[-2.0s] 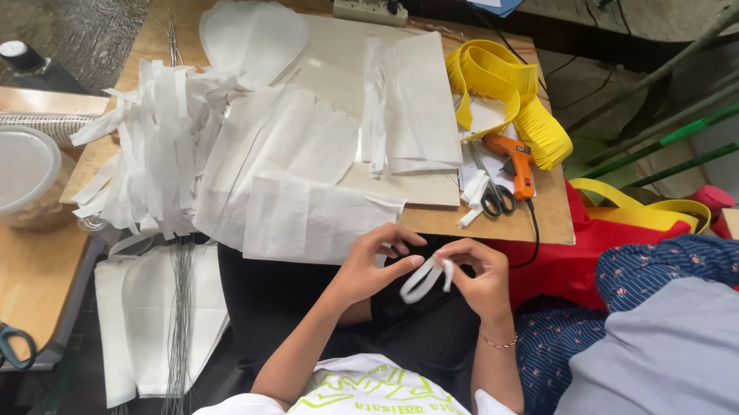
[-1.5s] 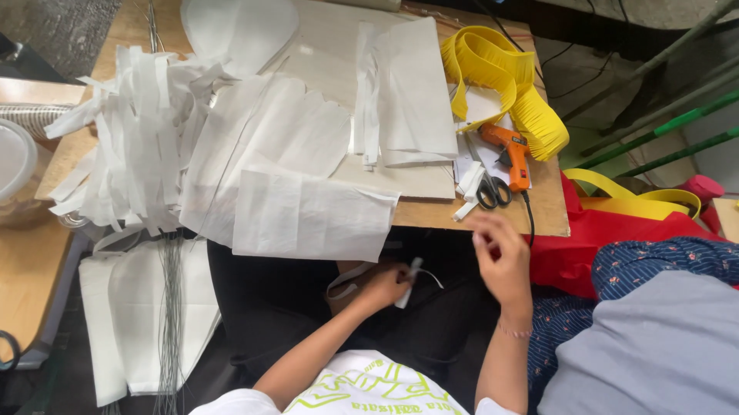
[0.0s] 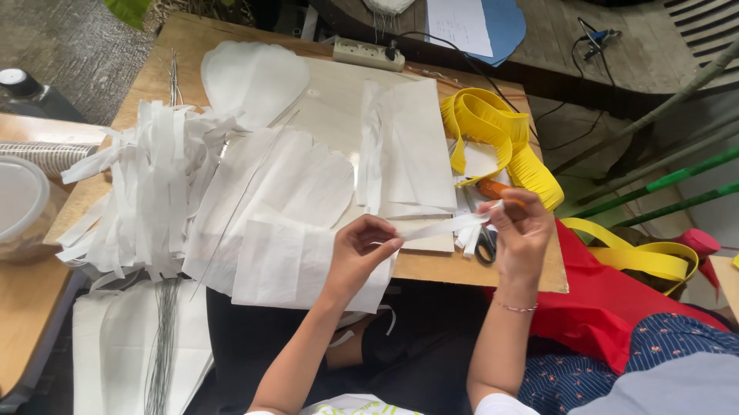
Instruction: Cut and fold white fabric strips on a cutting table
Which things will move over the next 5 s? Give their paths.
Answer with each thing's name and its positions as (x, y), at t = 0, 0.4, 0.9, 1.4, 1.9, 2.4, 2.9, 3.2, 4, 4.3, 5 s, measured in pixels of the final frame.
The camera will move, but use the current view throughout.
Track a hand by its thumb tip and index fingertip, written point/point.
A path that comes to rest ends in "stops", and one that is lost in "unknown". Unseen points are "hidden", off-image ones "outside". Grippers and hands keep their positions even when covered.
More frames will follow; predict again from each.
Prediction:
white fabric strip: (445, 226) (443, 266) (437, 246) (464, 226) (435, 176) (375, 140) (376, 146) (376, 146) hidden hidden hidden
white fabric strip: hidden hidden hidden hidden hidden hidden (473, 225) (474, 233) (442, 250) (419, 250) (427, 198)
left hand: (405, 243)/(395, 229) (447, 267)/(439, 231) (416, 250)/(411, 242) (396, 273)/(405, 267) (385, 265)/(383, 241) (381, 217)/(378, 204) (379, 222)/(370, 215) (386, 236)/(379, 235) (435, 250)/(431, 243) (428, 249)/(424, 234) (382, 254)/(397, 262)
right hand: (492, 208)/(506, 194) (443, 234)/(461, 223) (459, 237)/(460, 234) (518, 192)/(529, 177) (474, 98)/(475, 87) (377, 86)/(382, 77) (452, 150)/(459, 142) (474, 232)/(469, 220) (443, 246)/(443, 240) (426, 246)/(429, 244) (471, 141)/(474, 142)

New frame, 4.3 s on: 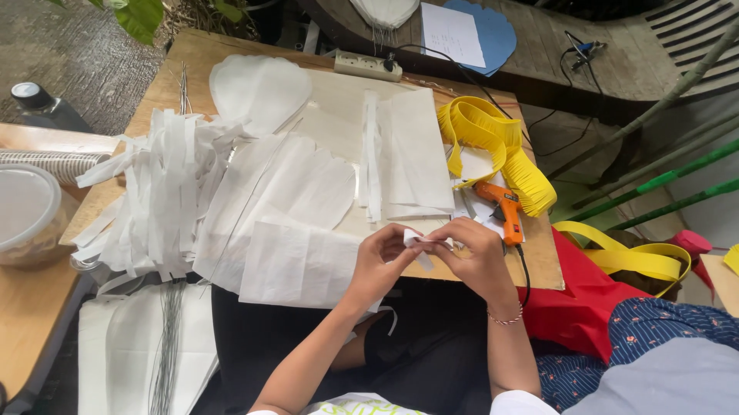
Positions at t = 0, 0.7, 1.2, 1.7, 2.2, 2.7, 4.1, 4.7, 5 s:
white fabric strip: (417, 244) (424, 195) (407, 158) (377, 138) (373, 153) (373, 153) hidden hidden hidden
white fabric strip: hidden (466, 226) (466, 226) (466, 226) (466, 226) (463, 231) (409, 239) (391, 155) (375, 149)
left hand: (426, 247)/(422, 233) (382, 251)/(397, 259) (366, 229)/(365, 218) (376, 215)/(368, 216) (368, 221)/(355, 217) (371, 255)/(368, 251) (404, 245)/(403, 248) (373, 215)/(372, 221) (374, 205)/(370, 214)
right hand: (424, 243)/(426, 241) (463, 143)/(466, 143) (458, 91)/(464, 85) (385, 75)/(391, 64) (447, 146)/(459, 128) (469, 231)/(470, 230) (419, 215)/(412, 217) (425, 105)/(418, 104) (387, 97)/(379, 95)

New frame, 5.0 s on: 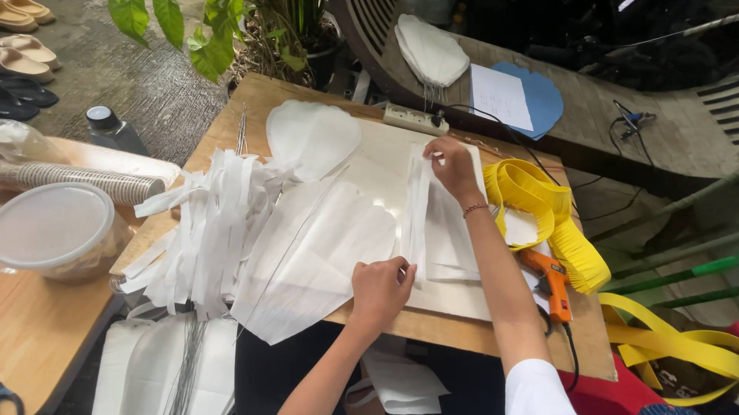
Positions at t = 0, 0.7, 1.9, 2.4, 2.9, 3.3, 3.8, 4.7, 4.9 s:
white fabric strip: (420, 213) (418, 220) (417, 202) (467, 196) (385, 236) (340, 241) (322, 245) (321, 249) (323, 251)
thin metal wire: (291, 248) (295, 235) (304, 251) (307, 257) (310, 276) (310, 276) (304, 267) (299, 274) (301, 275)
petal-shaped white fabric piece: (318, 254) (323, 248) (322, 244) (330, 235) (328, 243) stops
left hand: (412, 270)/(407, 277) (302, 248)/(293, 240) (291, 267)/(289, 260) (307, 254)/(306, 253) (353, 280)/(378, 269) (310, 304)/(305, 295) (266, 315)/(268, 312) (255, 311)/(248, 314) (272, 317)/(265, 326)
right hand: (432, 158)/(425, 156) (421, 171)/(428, 158) (432, 151)/(436, 134) (486, 153)/(501, 137) (395, 203)/(409, 193) (377, 181)/(395, 157) (362, 185)/(361, 178) (370, 192)/(368, 184) (371, 192)/(368, 184)

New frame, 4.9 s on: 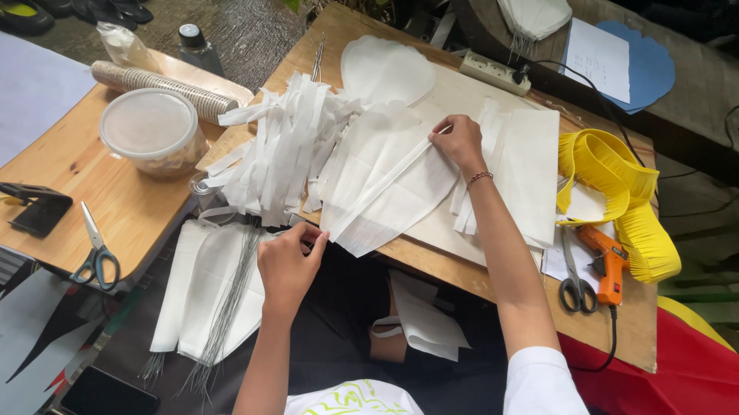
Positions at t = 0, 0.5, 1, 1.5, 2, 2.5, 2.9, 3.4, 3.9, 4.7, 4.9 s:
white fabric strip: (382, 186) (385, 188) (386, 187) (382, 188) (383, 188) (383, 188) (383, 189) (382, 188) (389, 170) (439, 182) (434, 179)
thin metal wire: (364, 198) (371, 202) (380, 195) (377, 193) (378, 193) (377, 193) (378, 194) (378, 195) (387, 185) (511, 112) (529, 131)
left hand: (328, 234)/(320, 242) (337, 240)/(329, 252) (340, 247)/(335, 261) (335, 248)/(329, 266) (338, 244)/(330, 266) (340, 247)/(340, 254) (346, 247)/(344, 249) (341, 248)/(340, 254) (347, 240)/(345, 250) (414, 200)/(407, 202) (421, 181)/(416, 190)
right hand: (436, 141)/(434, 132) (435, 138)/(436, 129) (433, 133)/(439, 127) (430, 136)/(439, 129) (431, 133)/(439, 128) (431, 134)/(439, 128) (430, 134)/(438, 130) (428, 134)/(437, 130) (427, 115)/(436, 122) (473, 165)/(444, 149) (438, 190)/(412, 159)

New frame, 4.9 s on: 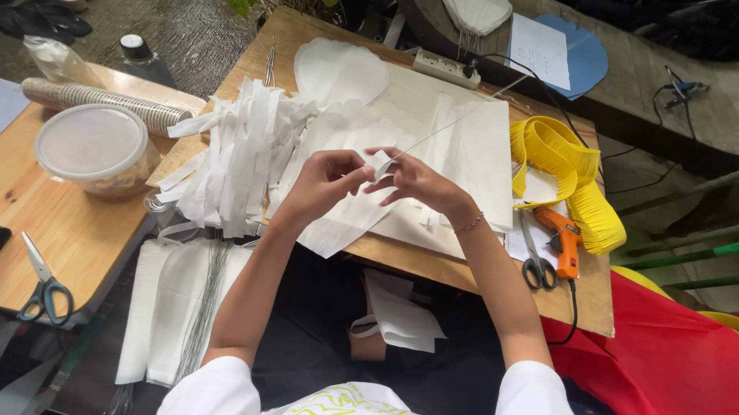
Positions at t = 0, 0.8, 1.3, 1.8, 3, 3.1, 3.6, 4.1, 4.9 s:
white fabric strip: (380, 165) (440, 167) (425, 172) (421, 167) hidden hidden hidden hidden hidden
bundle of white fabric strips: (439, 156) (439, 156) (439, 156) (439, 156) (430, 156) (431, 156) (439, 151) (454, 131) (449, 67)
thin metal wire: (468, 113) (523, 117) (452, 155) (402, 151) (365, 173) (364, 172) (367, 158) (353, 172) (353, 172)
left hand: (372, 170)/(369, 180) (418, 220)/(413, 226) (407, 229)/(399, 234) (347, 218)/(344, 227) (347, 201)/(341, 211) (349, 201)/(342, 210) (348, 196)/(341, 198) (426, 141)/(450, 44) (409, 65)/(414, 56)
right hand: (391, 178)/(366, 151) (470, 111)/(484, 94) (443, 121)/(468, 120) (452, 111)/(466, 88) (422, 140)/(440, 133) (423, 138)/(440, 131) (426, 125)/(441, 114) (437, 130)/(436, 99) (481, 88)/(483, 66)

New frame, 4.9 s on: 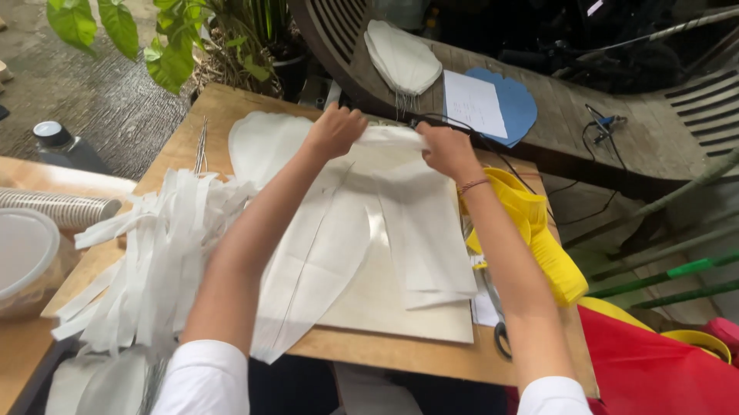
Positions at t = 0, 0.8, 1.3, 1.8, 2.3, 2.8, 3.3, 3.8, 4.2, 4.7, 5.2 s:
bundle of white fabric strips: (387, 142) (382, 146) (389, 150) (386, 148) (400, 174) stops
white fabric offcut: (432, 233) (432, 233) (432, 233) (432, 233) (419, 214) (473, 189) (526, 211) (514, 235) (503, 258) (495, 285) (479, 284)
rectangular white fabric piece: (395, 236) (395, 236) (395, 236) (395, 236) (395, 218) (434, 221) (424, 220) (392, 270) stops
left hand: (349, 136)/(353, 128) (341, 144)/(348, 127) (350, 156)/(360, 146) (343, 152)/(358, 132) (356, 197)/(359, 177) (422, 232)/(397, 197) (415, 193)/(410, 184) (449, 229)/(434, 193) (492, 280)/(487, 278) (472, 311)/(484, 311) (452, 308)/(461, 295)
right hand: (424, 153)/(422, 133) (411, 159)/(413, 128) (427, 165)/(421, 146) (420, 166)/(422, 150) (425, 189)/(445, 185) (486, 184)/(503, 158) (542, 215)/(536, 206) (522, 249)/(538, 227) (574, 252)/(574, 239) (599, 255)/(583, 258) (565, 262)/(555, 255)

